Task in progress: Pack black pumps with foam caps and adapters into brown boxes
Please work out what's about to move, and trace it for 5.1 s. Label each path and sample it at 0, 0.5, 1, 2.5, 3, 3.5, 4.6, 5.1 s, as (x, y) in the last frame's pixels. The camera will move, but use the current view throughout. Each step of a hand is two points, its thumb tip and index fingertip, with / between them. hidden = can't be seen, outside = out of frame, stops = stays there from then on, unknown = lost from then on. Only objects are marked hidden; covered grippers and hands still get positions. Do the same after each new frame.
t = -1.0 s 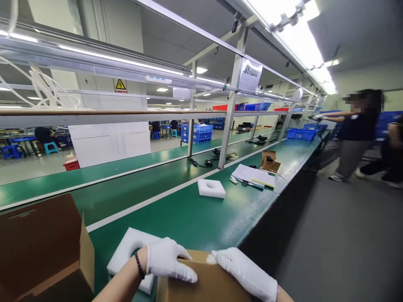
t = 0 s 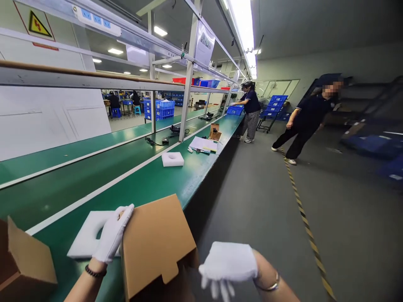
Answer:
brown cardboard box: (157, 247) (187, 182) (162, 193) (164, 194) (177, 178) (183, 166) stops
white foam cap: (93, 235) (93, 235) (93, 235) (93, 235) (93, 235) hidden (156, 190) (156, 190)
left hand: (135, 208)/(134, 216) (138, 226)/(128, 208) unknown
right hand: (193, 262)/(207, 287) (180, 211)/(177, 211) (172, 178)/(172, 167) (109, 168)/(114, 149) (168, 193)/(165, 186) unknown

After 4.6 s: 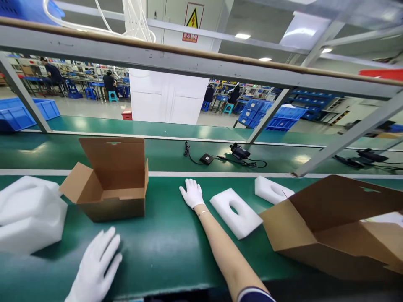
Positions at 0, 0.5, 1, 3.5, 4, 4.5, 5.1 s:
white foam cap: (236, 211) (236, 211) (236, 211) (236, 211) (228, 207) (233, 192) (145, 272)
black pump: (239, 152) (239, 152) (239, 152) (129, 263) (117, 292) (101, 301) (79, 281)
black adapter with cable: (206, 159) (206, 159) (196, 179) hidden (196, 202) stops
right hand: (184, 186)/(188, 179) (186, 158)/(186, 160) (199, 179)/(201, 187) (203, 213)/(200, 190) (217, 199)/(224, 200) (213, 201)/(231, 183) (143, 269)/(134, 254)

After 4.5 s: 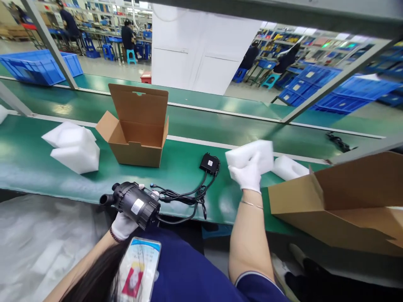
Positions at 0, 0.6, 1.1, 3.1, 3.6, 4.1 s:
white foam cap: (251, 158) (162, 194) hidden (148, 181) (159, 164) (160, 164)
white foam cap: (77, 156) (77, 156) (77, 156) (104, 177) (123, 173) (119, 173)
black pump: (132, 204) (119, 189) (128, 190) (130, 187) (145, 175) (142, 180)
left hand: (130, 201)/(142, 185) (117, 188)/(122, 176) (129, 199)/(123, 188) (105, 174)/(110, 179) (111, 176)/(114, 174) (161, 174)/(168, 176)
right hand: (227, 163)/(251, 150) (163, 189)/(154, 183) unknown

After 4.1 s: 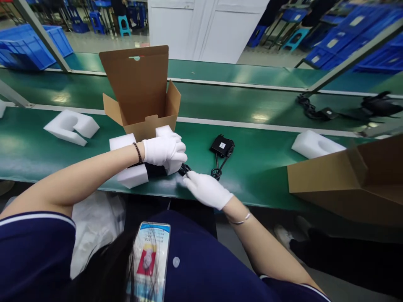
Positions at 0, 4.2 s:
white foam cap: (170, 149) (164, 105)
white foam cap: (128, 161) (129, 113)
black pump: (151, 166) (148, 108)
left hand: (172, 160)/(180, 161) (132, 122)/(131, 118)
right hand: (184, 179)/(186, 184) (160, 117)/(156, 108)

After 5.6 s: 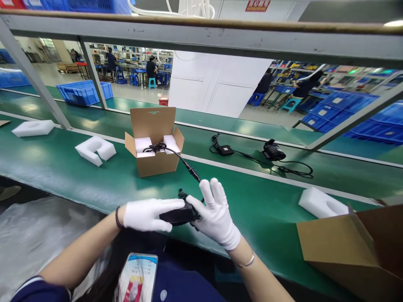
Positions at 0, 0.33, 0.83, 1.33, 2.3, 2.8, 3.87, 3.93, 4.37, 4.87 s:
brown cardboard box: (155, 146) (154, 146) (171, 166) (168, 163) (166, 169) (166, 169) (159, 160) (158, 160) (159, 156) (164, 155)
black adapter with cable: (181, 215) (191, 157) (174, 157) (179, 174) (181, 177) (179, 172) (176, 163) (176, 163) (172, 162) (172, 165)
left hand: (168, 219)/(184, 199) (159, 166)/(163, 154) (180, 196)/(174, 187) (180, 194)/(174, 187) (167, 167)/(174, 172) unknown
right hand: (192, 208)/(186, 198) (190, 164)/(197, 150) (183, 156)/(181, 150) (172, 173)/(176, 171) (185, 194)/(191, 178) (179, 181)/(184, 171) (173, 174)/(179, 169) (172, 173)/(178, 168) (175, 170)/(180, 168) (174, 174)/(178, 168)

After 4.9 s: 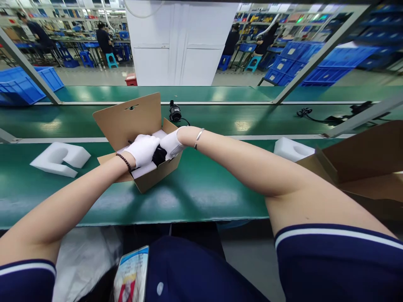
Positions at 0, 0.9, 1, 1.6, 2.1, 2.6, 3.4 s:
brown cardboard box: (142, 149) (142, 149) (142, 149) (142, 149) (142, 149) (142, 149) (145, 141)
black adapter with cable: (159, 155) (161, 156) (159, 155) (152, 152) (153, 151) (148, 148) (154, 147)
left hand: (156, 155)/(155, 150) (153, 162)/(163, 151) (153, 162)/(161, 149) (147, 154)/(147, 148) (151, 155)/(148, 150) (136, 145)/(141, 146) (130, 153)/(131, 158)
right hand: (164, 164)/(167, 156) (159, 159)/(163, 156) (162, 160)/(164, 154) (154, 160)/(154, 147) (151, 158)/(156, 147) (152, 155)/(144, 142) (150, 146)/(152, 145)

